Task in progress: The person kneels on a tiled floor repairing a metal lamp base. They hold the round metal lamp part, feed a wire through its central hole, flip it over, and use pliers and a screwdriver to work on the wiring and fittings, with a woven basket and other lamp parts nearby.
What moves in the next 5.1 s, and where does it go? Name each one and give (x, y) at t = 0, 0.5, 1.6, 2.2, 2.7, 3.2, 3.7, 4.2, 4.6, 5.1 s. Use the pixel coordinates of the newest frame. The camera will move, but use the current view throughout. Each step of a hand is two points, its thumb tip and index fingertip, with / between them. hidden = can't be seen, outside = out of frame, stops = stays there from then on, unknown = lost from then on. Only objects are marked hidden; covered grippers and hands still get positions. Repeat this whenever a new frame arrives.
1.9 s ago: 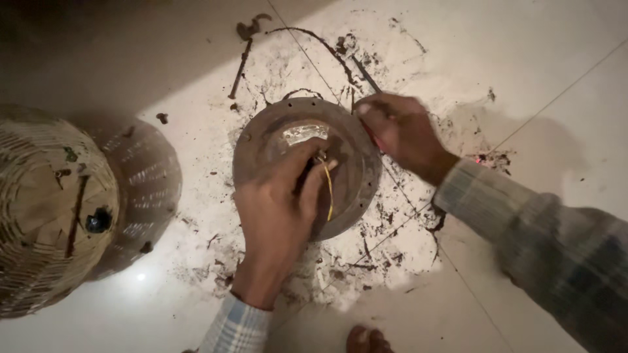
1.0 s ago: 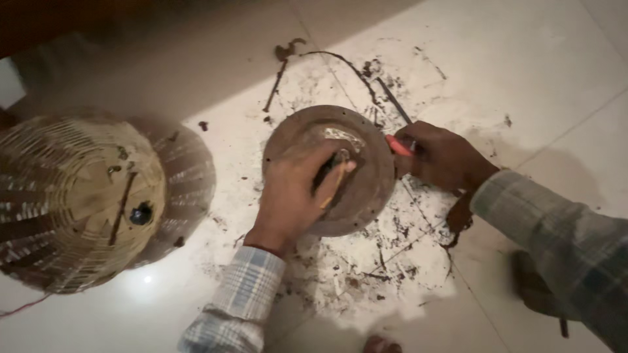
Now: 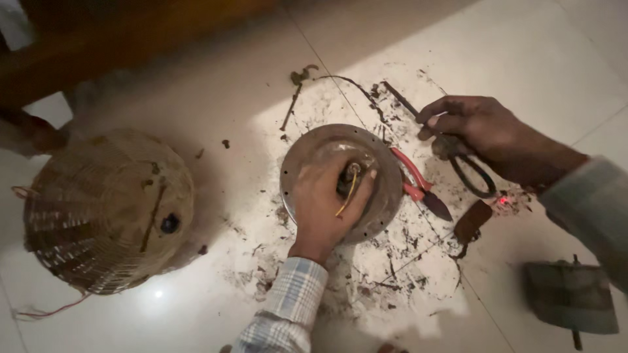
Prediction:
long screwdriver with loop handle: (442, 142) (439, 167) (455, 161) (451, 149) (449, 148) (444, 146) (454, 159) (456, 151) (461, 150) (454, 175)
left hand: (370, 175)/(360, 158) (376, 166)/(369, 154) (377, 159)/(378, 148) (374, 159)/(375, 152) (375, 160)/(375, 152) (381, 157)/(372, 151) (378, 162)/(361, 172) (381, 157)/(370, 158) (384, 158)/(370, 161) (386, 169)/(375, 152)
right hand: (434, 124)/(424, 125) (412, 172)/(384, 160) (471, 106)/(491, 153) (485, 94)/(509, 140) (482, 99)/(504, 144) (480, 111)/(504, 146) (520, 127)/(503, 172) (495, 127)/(518, 162) (478, 122)/(473, 143) (482, 179)/(489, 182)

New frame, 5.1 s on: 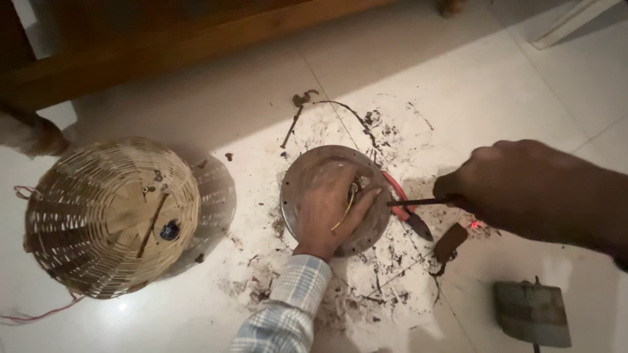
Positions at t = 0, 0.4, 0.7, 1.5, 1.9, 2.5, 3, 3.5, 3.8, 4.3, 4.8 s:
round metal housing with yellow wire: (337, 201) (335, 199) (340, 200) (342, 205) (339, 205) (349, 198) (355, 200) (354, 196) (352, 197) (351, 197) (345, 189)
long screwdriver with loop handle: (442, 201) (452, 209) (447, 205) (436, 208) (436, 206) (434, 233) (431, 243) (423, 245) (428, 252) (427, 257) (422, 237)
left hand: (376, 190)/(366, 174) (393, 218)/(389, 189) (398, 203)/(396, 204) (406, 209)/(401, 205) (378, 229)/(367, 191) (370, 202)/(373, 188) (386, 214)/(383, 200) (383, 208)/(383, 195) (383, 210)/(381, 196) (389, 217)/(387, 202) (377, 200)/(376, 190)
right hand: (461, 204)/(467, 207) (479, 218)/(472, 212) (475, 215)/(450, 205) (479, 227)/(480, 201) (472, 224)/(474, 200) (478, 239)/(458, 221) (472, 254)/(454, 232) (470, 256)/(434, 226) (464, 257)/(451, 235) (473, 277)/(463, 242) (450, 247)/(414, 218)

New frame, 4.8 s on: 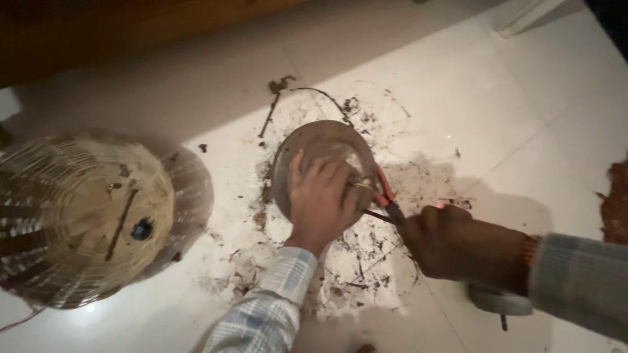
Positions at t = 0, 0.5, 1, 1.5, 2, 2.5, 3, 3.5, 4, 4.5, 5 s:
round metal housing with yellow wire: (325, 177) (321, 186) (327, 176) (316, 156) (322, 154) (324, 153) (324, 154) (325, 154) (328, 156) (323, 162) (322, 164)
long screwdriver with loop handle: (400, 223) (405, 232) (402, 235) (427, 209) (395, 275) hidden hidden hidden hidden (405, 237) (441, 176)
left hand: (356, 188)/(355, 178) (366, 193)/(353, 185) (364, 183)/(356, 168) (350, 139)/(337, 134) (354, 140)/(340, 136) (356, 140)/(340, 130) (356, 139)/(340, 132) (359, 142)/(342, 134) (360, 144)/(345, 138) (354, 146)/(342, 134) (353, 148)/(338, 134)
right hand: (427, 231)/(393, 205) (435, 238)/(415, 214) (430, 247)/(427, 224) (441, 225)/(440, 220) (425, 296)/(410, 279) outside outside outside outside (414, 254)/(401, 232) (451, 190)/(453, 178)

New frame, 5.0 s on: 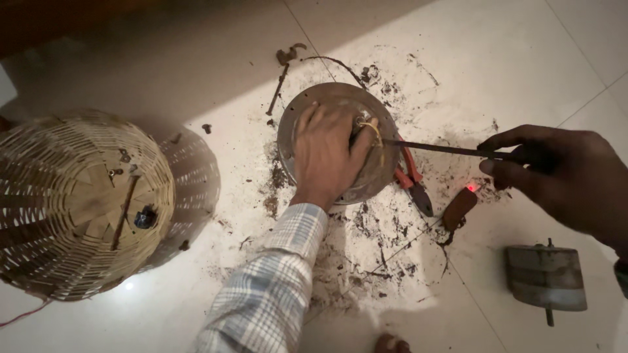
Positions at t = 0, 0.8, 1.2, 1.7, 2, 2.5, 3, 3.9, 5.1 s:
long screwdriver with loop handle: (476, 152) (480, 139) (473, 115) (430, 133) (437, 133) (398, 122) (416, 164) stops
left hand: (372, 123)/(356, 109) (371, 124)/(354, 114) (371, 125)/(357, 116) (373, 126)/(360, 118) (368, 131)/(358, 112) (347, 141)/(346, 115) (224, 141)/(218, 127) (300, 134)/(292, 118) (301, 134)/(293, 123)
right hand: (488, 167)/(489, 153) (501, 143)/(494, 151) (484, 132)/(487, 117) (433, 154)/(438, 150) (438, 152)/(435, 158) (394, 110)/(395, 102) (355, 73)/(349, 68) (388, 108)/(383, 98) (385, 114)/(386, 106)

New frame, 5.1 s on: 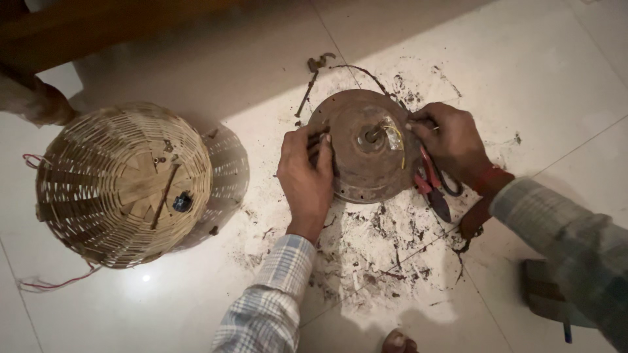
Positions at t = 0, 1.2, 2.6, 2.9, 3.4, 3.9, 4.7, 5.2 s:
left hand: (325, 137)/(318, 127) (322, 137)/(318, 128) (384, 98)/(359, 73) (370, 108)/(361, 89) (355, 157)/(351, 133) stops
right hand: (407, 122)/(409, 115) (413, 125)/(417, 119) (393, 114)/(390, 95) (421, 99)/(426, 92) (418, 144)/(422, 139) (429, 132)/(426, 123) (422, 147)/(423, 139) (419, 147)/(420, 138)

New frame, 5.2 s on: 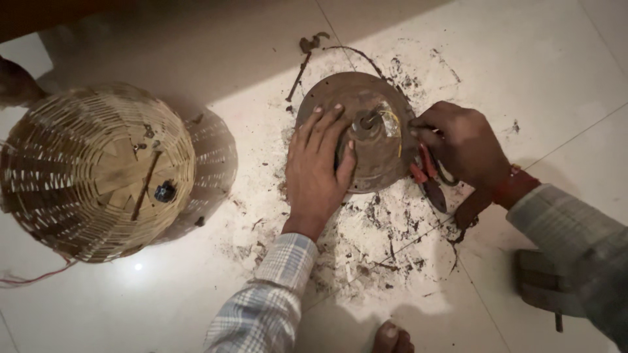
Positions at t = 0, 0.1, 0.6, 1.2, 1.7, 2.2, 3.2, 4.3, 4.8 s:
right hand: (415, 135)/(416, 126) (415, 133)/(419, 124) (416, 140)/(418, 117) (415, 126)/(424, 108) (426, 113)/(428, 106) (418, 138)/(424, 124) (410, 130)/(421, 126) (408, 138)/(419, 128) (402, 114)/(411, 101)

